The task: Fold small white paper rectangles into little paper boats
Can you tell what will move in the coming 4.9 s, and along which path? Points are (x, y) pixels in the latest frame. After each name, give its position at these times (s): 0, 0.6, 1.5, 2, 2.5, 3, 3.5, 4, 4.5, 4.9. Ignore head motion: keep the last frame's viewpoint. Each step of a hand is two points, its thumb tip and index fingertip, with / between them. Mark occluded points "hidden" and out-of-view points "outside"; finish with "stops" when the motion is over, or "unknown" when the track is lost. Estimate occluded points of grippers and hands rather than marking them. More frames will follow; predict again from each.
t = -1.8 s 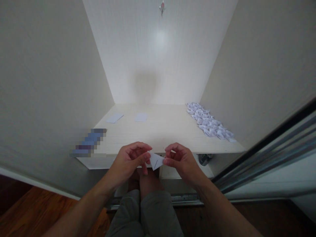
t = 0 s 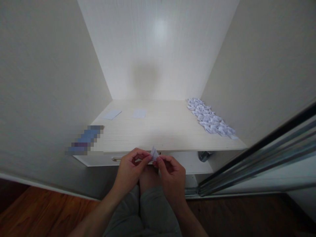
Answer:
folded white paper: (155, 155) (152, 157) (149, 159) (148, 160) (145, 163) (144, 176) (149, 179) (155, 175) (158, 166) (151, 180)
left hand: (152, 156)/(150, 157) (150, 157)/(148, 158) (148, 160)/(148, 163) (150, 160)/(147, 155) (141, 157)/(142, 160) (134, 167)/(136, 166) (137, 172)/(140, 167) (148, 169)/(150, 175) (152, 161)/(153, 167) (152, 167)/(152, 174)
right hand: (157, 157)/(156, 158) (155, 158)/(154, 159) (153, 162)/(151, 163) (152, 163)/(148, 163) (154, 167)/(152, 162) (158, 174)/(156, 170) (160, 171)/(157, 174) (162, 162)/(160, 170) (160, 156)/(161, 146) (161, 176)/(157, 175)

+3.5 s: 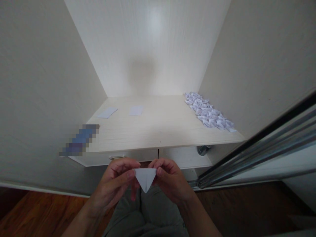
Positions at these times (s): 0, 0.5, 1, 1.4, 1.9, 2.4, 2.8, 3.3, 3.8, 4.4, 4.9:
folded white paper: (146, 178) (152, 173) (155, 164) (148, 178) (147, 176) (146, 168) (151, 167) (154, 169) (151, 156) (152, 156) (150, 158)
left hand: (134, 171)/(137, 165) (145, 167)/(147, 173) (148, 159)/(150, 165) (149, 165)/(149, 172) (149, 163)/(148, 170) (147, 160)/(148, 165) (150, 159)/(155, 162) (153, 159)/(158, 164) (148, 149)/(152, 151) (148, 160)/(152, 162) (145, 163)/(150, 161)
right hand: (157, 169)/(155, 172) (159, 160)/(158, 167) (157, 153)/(158, 143) (158, 174)/(154, 173) (153, 182)/(148, 188) (148, 173)/(141, 175) (157, 172)/(150, 173) (161, 175)/(153, 174) (162, 159)/(155, 149) (156, 158)/(154, 155) (155, 159)/(152, 161)

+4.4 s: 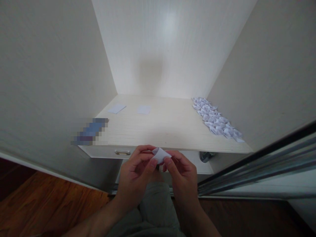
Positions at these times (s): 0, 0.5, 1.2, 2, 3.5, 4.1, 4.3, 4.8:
folded white paper: (160, 155) (158, 157) (157, 162) (156, 163) (154, 153) (152, 151) stops
left hand: (157, 158)/(160, 161) (154, 161)/(158, 160) (150, 165)/(161, 165) (156, 161)/(162, 159) (156, 149)/(153, 146) (156, 152)/(154, 144) (156, 152)/(153, 141) (156, 153)/(152, 138)
right hand: (164, 157)/(162, 154) (163, 158)/(160, 159) (163, 166)/(159, 169) (158, 164)/(159, 165) (155, 149)/(156, 153) (153, 144)/(154, 148) (153, 143)/(153, 148) (155, 141)/(155, 146)

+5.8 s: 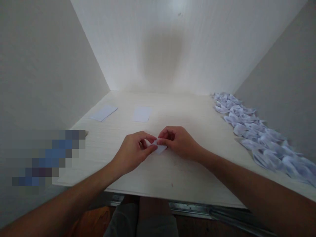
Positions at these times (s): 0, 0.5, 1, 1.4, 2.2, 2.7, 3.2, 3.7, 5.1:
folded white paper: (159, 146) (158, 143) (157, 142) (160, 145) (158, 142) (157, 138) (157, 137) (156, 137) (155, 139)

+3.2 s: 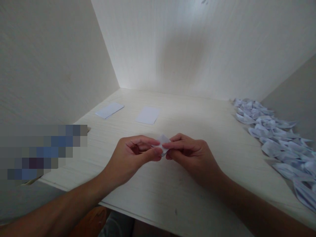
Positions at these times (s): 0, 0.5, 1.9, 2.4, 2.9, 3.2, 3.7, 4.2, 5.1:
folded white paper: (163, 145) (162, 146) (160, 147) (159, 148) (160, 148) (160, 149) (160, 153) (161, 157) (158, 163)
left hand: (163, 150)/(161, 144) (162, 151)/(160, 144) (165, 152)/(164, 148) (166, 154)/(166, 151) (165, 152)/(167, 150) (164, 150)/(164, 147) (165, 167)/(165, 153) (163, 158)/(164, 157) (163, 159)/(164, 163)
right hand: (167, 152)/(161, 147) (163, 152)/(163, 146) (167, 151)/(162, 149) (161, 153)/(168, 147) (161, 152)/(168, 147) (164, 152)/(166, 151) (168, 157)/(168, 156) (162, 163)/(168, 159) (158, 176)/(166, 173)

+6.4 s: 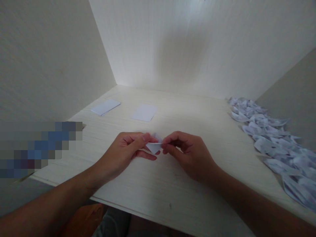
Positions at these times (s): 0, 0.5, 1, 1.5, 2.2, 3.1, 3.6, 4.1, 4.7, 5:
left hand: (154, 136)/(160, 142) (159, 149)/(159, 143) (157, 146)/(156, 142) (156, 146)/(154, 144) (154, 141)/(153, 140) (157, 147)/(158, 141) (159, 145)/(163, 140) (160, 145)/(161, 143) (158, 142)/(159, 143) (159, 144)/(159, 146)
right hand: (163, 146)/(161, 146) (158, 149)/(161, 147) (155, 149)/(162, 143) (155, 146)/(159, 143) (162, 143)/(167, 143) (158, 146)/(157, 143) (159, 144)/(157, 143) (161, 141)/(161, 145) (162, 141)/(160, 146) (160, 144)/(156, 150)

